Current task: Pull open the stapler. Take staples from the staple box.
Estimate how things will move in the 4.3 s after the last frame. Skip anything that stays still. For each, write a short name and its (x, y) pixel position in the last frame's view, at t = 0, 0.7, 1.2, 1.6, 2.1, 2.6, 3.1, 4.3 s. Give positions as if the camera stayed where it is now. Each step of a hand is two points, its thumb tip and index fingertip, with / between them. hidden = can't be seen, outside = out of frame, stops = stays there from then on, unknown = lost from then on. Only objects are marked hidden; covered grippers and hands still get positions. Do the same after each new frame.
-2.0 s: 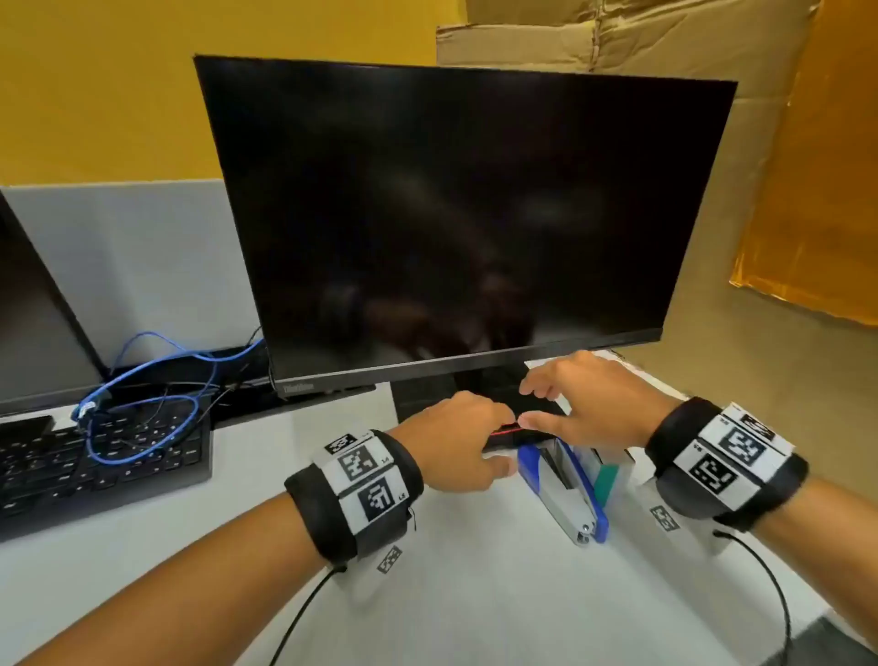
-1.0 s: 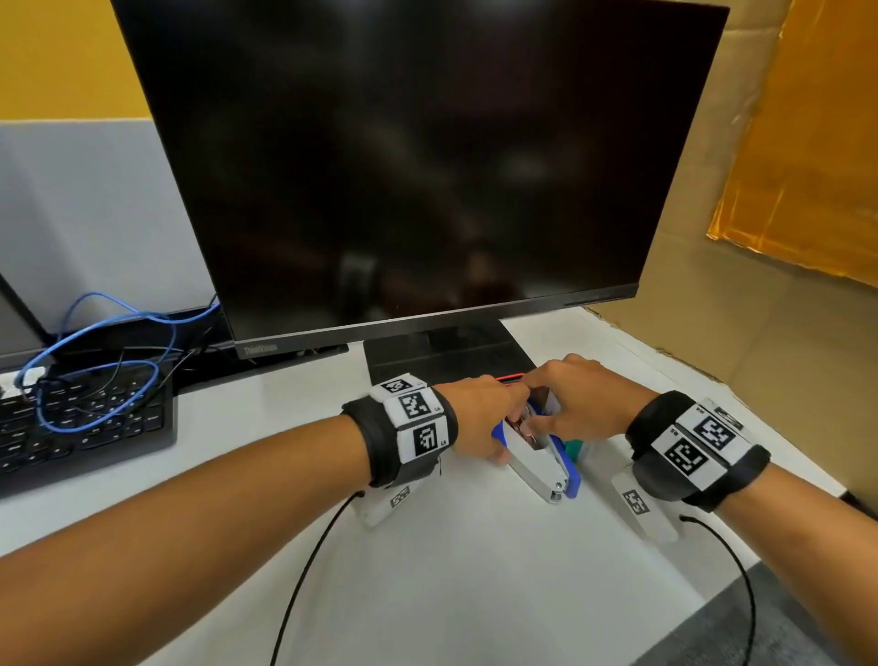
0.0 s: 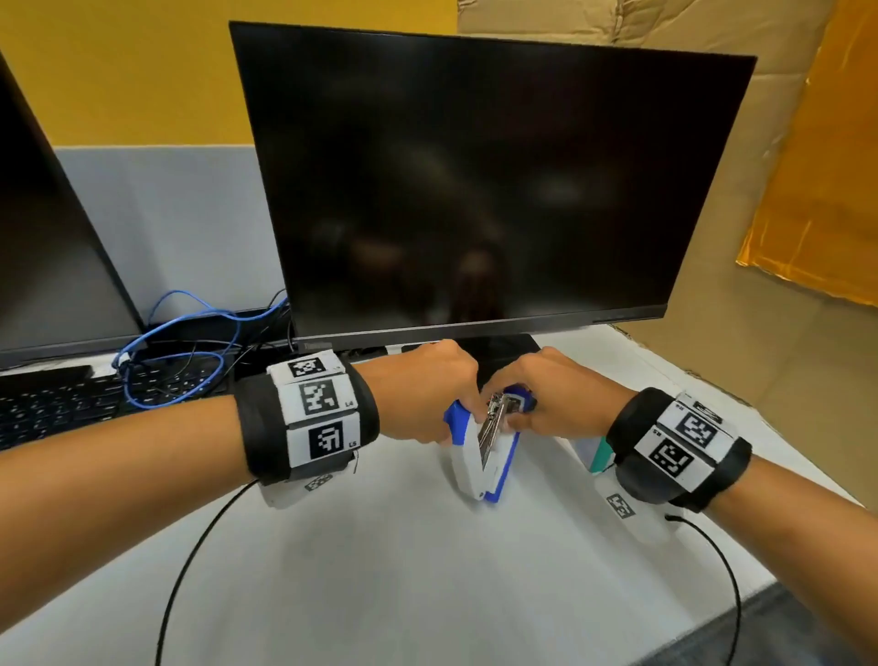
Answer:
blue and white stapler: (484, 448) (440, 464) (435, 473) (437, 474) (432, 475) (439, 474) (436, 477) (428, 479)
small white and green staple box: (595, 453) (595, 453) (595, 453) (595, 453) (583, 449) (530, 440) (419, 446) (390, 454)
left hand: (463, 433)/(492, 416) (364, 460)/(363, 441) (352, 491)/(344, 476) (353, 492)/(341, 479) (351, 489)/(336, 477) (361, 487)/(348, 476) (365, 494)/(346, 481) (418, 440)/(417, 370)
right hand: (496, 427)/(481, 403) (470, 457)/(490, 450) (479, 473)/(489, 461) (496, 481)/(501, 460) (582, 406)/(600, 424) (543, 408)/(542, 416) (437, 404)/(457, 422) (426, 421)/(417, 426)

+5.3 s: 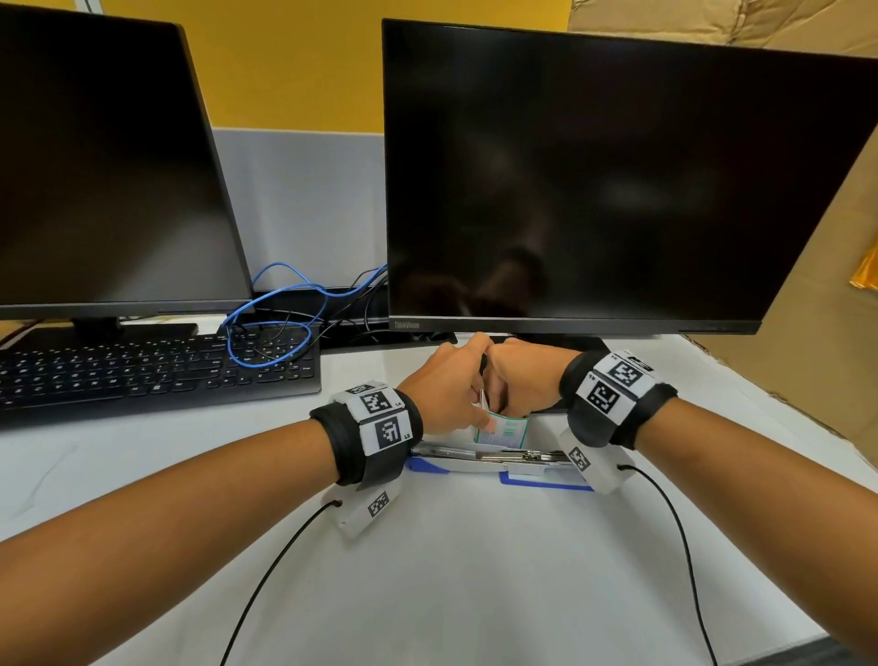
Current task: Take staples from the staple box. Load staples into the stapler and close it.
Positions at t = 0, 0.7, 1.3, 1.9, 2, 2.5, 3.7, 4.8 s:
small white and green staple box: (501, 428) (496, 422) (495, 422) (499, 421) (499, 422) (500, 422) (537, 431) (558, 434)
short silver strip of staples: hidden hidden (485, 376) (492, 362) (493, 361) (503, 344) hidden hidden
left hand: (498, 428)/(496, 360) (491, 417)/(487, 367) (494, 418)/(486, 386) (495, 419)/(487, 368) (497, 419)/(488, 368) (496, 412)/(487, 402) (521, 425)/(509, 382) (473, 471)/(472, 448)
right hand: (499, 409)/(493, 412) (498, 400)/(490, 401) (494, 388)/(487, 379) (499, 375)/(496, 365) (501, 373)/(498, 366) (508, 362)/(502, 340) (531, 415)/(539, 403) (558, 466)/(553, 448)

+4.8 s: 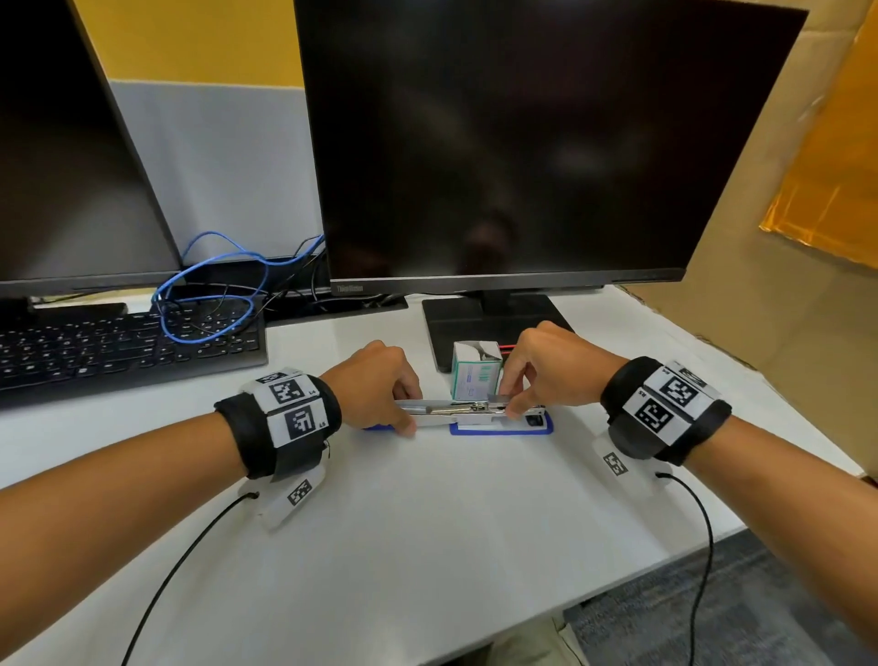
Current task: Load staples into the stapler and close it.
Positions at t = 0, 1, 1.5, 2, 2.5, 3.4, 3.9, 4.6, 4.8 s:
blue and white stapler: (466, 416) (465, 417) (466, 416) (452, 424) (433, 422) (449, 419) (445, 430) (402, 438) (409, 439)
left hand: (423, 425)/(423, 405) (422, 425)/(420, 403) (421, 425)/(420, 404) (378, 440)/(375, 416) (393, 389)/(390, 371) (484, 409)/(471, 379) (489, 424)/(471, 398) (453, 397)/(419, 371) (437, 386)/(428, 366)
right hand: (503, 413)/(499, 397) (499, 414)/(485, 400) (525, 418)/(510, 405) (517, 425)/(496, 411) (494, 431)/(472, 415) (487, 436)/(474, 387) (488, 416)/(481, 395) (495, 363)/(489, 350) (494, 365)/(486, 348)

